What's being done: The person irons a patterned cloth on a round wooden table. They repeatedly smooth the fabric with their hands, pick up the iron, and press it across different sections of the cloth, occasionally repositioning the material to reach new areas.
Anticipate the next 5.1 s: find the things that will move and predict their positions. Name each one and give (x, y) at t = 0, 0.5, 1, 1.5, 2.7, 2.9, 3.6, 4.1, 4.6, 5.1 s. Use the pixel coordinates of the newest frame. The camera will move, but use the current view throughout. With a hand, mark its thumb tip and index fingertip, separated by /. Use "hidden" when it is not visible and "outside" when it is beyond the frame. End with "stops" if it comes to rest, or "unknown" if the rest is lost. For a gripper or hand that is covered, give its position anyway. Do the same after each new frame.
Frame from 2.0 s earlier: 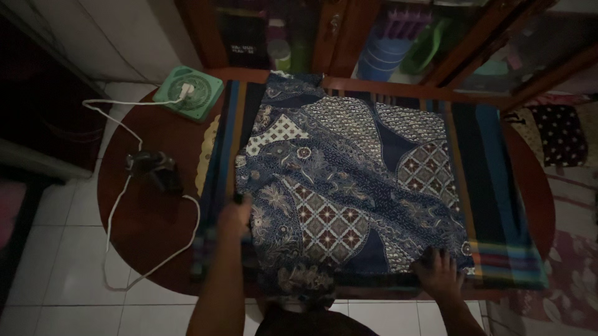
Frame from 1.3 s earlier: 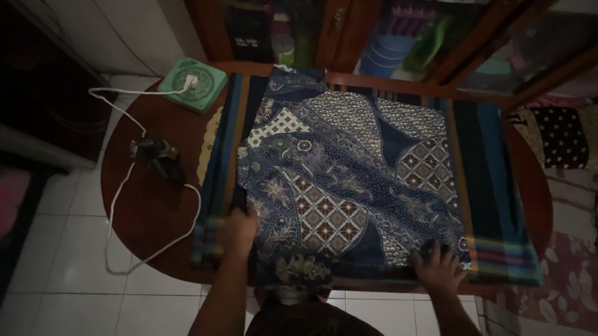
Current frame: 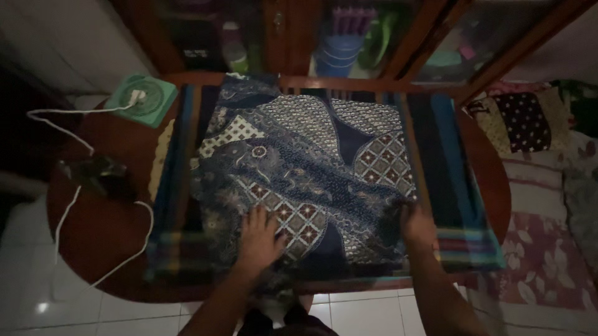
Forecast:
left hand: (284, 237)/(273, 211) (278, 227)/(262, 202) (279, 226)/(264, 199) (288, 208)/(267, 178) (292, 205)/(267, 175) (290, 206)/(267, 176) (301, 169)/(281, 141) (273, 138)/(252, 119) (307, 134)/(289, 110) (291, 115)/(269, 95)
right hand: (404, 207)/(413, 208) (392, 181)/(403, 183) (401, 175)/(418, 178) (395, 148)/(401, 148) (337, 161)/(341, 145) (343, 177)/(354, 157) (295, 163)/(300, 145) (363, 137)/(382, 125) (326, 128)/(338, 112) (366, 112)/(385, 105)

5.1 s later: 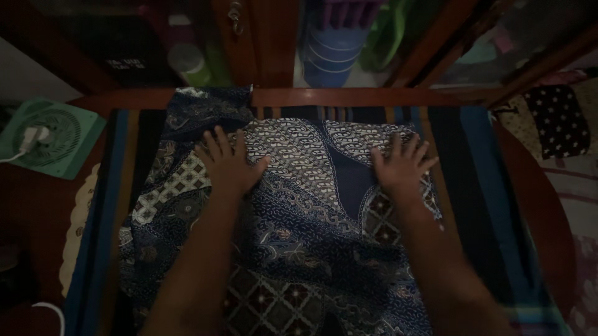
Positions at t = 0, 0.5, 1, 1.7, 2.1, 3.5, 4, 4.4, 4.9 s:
black and silver corded iron: (9, 275) (9, 275) (9, 275) (9, 275) (9, 275) (6, 276) outside (112, 269) (282, 281)
left hand: (269, 157)/(237, 129) (270, 249)/(240, 219) (199, 276)/(159, 260) outside/(176, 318) outside outside outside outside outside
right hand: (373, 147)/(399, 132) (306, 243)/(321, 211) (407, 250)/(437, 229) (381, 335)/(409, 296) (422, 331)/(451, 306) outside outside (50, 334)/(85, 306) (270, 309)/(281, 284)

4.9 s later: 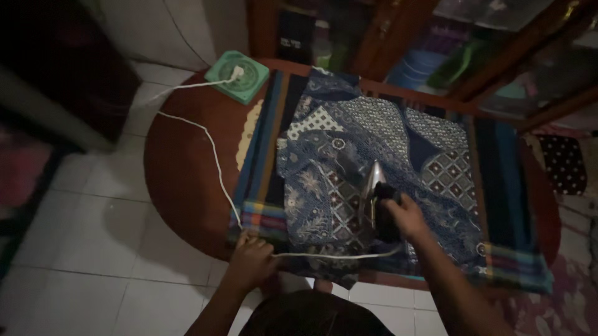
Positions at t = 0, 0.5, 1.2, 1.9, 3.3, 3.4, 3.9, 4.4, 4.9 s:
black and silver corded iron: (378, 201) (366, 233) (323, 225) (318, 202) (371, 239) (370, 237) (334, 204) (336, 197) (385, 208)
left hand: (281, 257)/(268, 256) (297, 248)/(284, 257) (295, 255)/(287, 257) (295, 255)/(286, 248) (292, 242)/(286, 241) (290, 243)/(284, 240) (293, 240)/(287, 240) (295, 242)/(285, 242) (298, 246)/(286, 248)
right hand: (385, 201)/(386, 195) (361, 224)/(364, 224) (311, 221)/(322, 223) (307, 184)/(311, 185) (367, 224)/(370, 224) (365, 221)/(368, 221) (328, 195)/(332, 195) (331, 185)/(331, 186) (390, 188)/(393, 198)

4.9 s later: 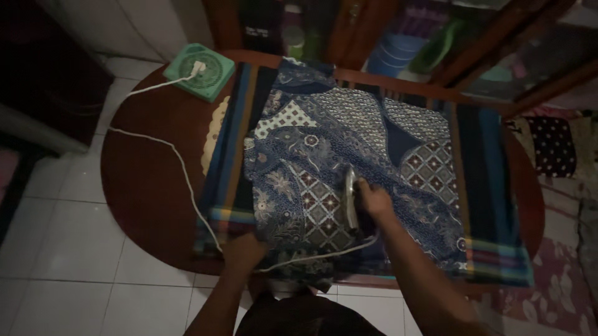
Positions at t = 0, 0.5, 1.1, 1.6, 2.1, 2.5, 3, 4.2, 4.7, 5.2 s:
black and silver corded iron: (357, 200) (354, 222) (353, 243) (383, 229) (407, 229) (428, 229) (440, 237) (364, 239) (412, 246) (440, 248)
left hand: (265, 248)/(253, 250) (266, 242)/(256, 238) (266, 240)/(256, 239) (299, 232)/(297, 212) (302, 240)/(294, 235) (304, 248)/(302, 242) (284, 236)/(282, 228) (282, 235)/(284, 230) (285, 240)/(291, 227) (296, 250)/(300, 233)
right hand: (360, 180)/(366, 188) (355, 203)/(359, 208) (348, 228)/(354, 226) (389, 211)/(388, 219) (420, 213)/(416, 228) (446, 213)/(437, 225) (457, 222)/(458, 236) (361, 235)/(362, 231) (422, 225)/(415, 232) (459, 231)/(449, 239)

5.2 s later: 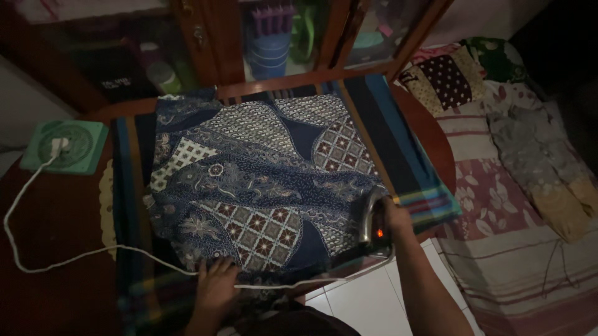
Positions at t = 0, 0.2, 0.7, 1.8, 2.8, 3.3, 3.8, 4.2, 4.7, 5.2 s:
black and silver corded iron: (376, 219) (377, 211) (369, 185) (309, 186) (215, 213) (266, 198) (329, 184) (358, 181) (335, 184) (260, 192)
left hand: (237, 289)/(237, 269) (239, 284)/(241, 265) (241, 282)/(238, 263) (233, 284)/(232, 265) (227, 298)/(216, 278) (223, 292)/(217, 274) (234, 289)/(221, 272) (233, 278)/(226, 273) (231, 275)/(220, 266) (223, 285)/(211, 273)
right hand: (384, 198)/(382, 207) (385, 189)/(387, 200) (375, 162)/(379, 177) (302, 176)/(306, 174) (201, 208)/(209, 202) (252, 183)/(266, 183) (326, 164)/(329, 171) (364, 158)/(362, 170) (331, 161)/(332, 170) (248, 179)/(256, 181)

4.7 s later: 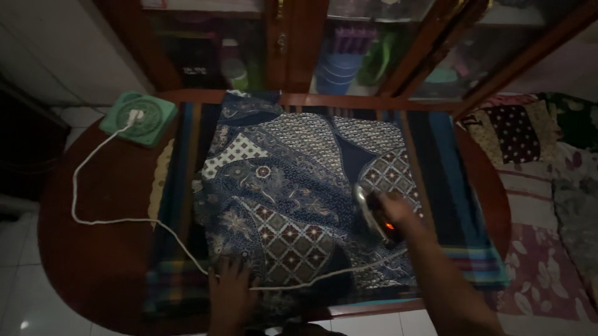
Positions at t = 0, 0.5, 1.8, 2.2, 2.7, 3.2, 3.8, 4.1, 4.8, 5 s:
black and silver corded iron: (377, 215) (302, 204) (299, 201) (340, 201) (381, 205) (401, 209) (380, 204) (351, 199) (271, 191) (255, 189)
left hand: (258, 280)/(249, 267) (248, 287)/(239, 271) (251, 303)/(243, 268) (251, 299)/(242, 274) (255, 296)/(241, 276) (254, 288)/(242, 284) (242, 277)/(242, 266) (238, 275)/(237, 267) (213, 253)/(214, 243) (213, 247)/(206, 248)
right hand: (379, 191)/(376, 199) (295, 189)/(300, 193) (294, 179)/(301, 186) (338, 189)/(343, 184) (390, 183)/(384, 193) (411, 185)/(417, 191) (377, 178)/(377, 188) (352, 178)/(353, 184) (265, 176)/(273, 178) (243, 176)/(253, 176)

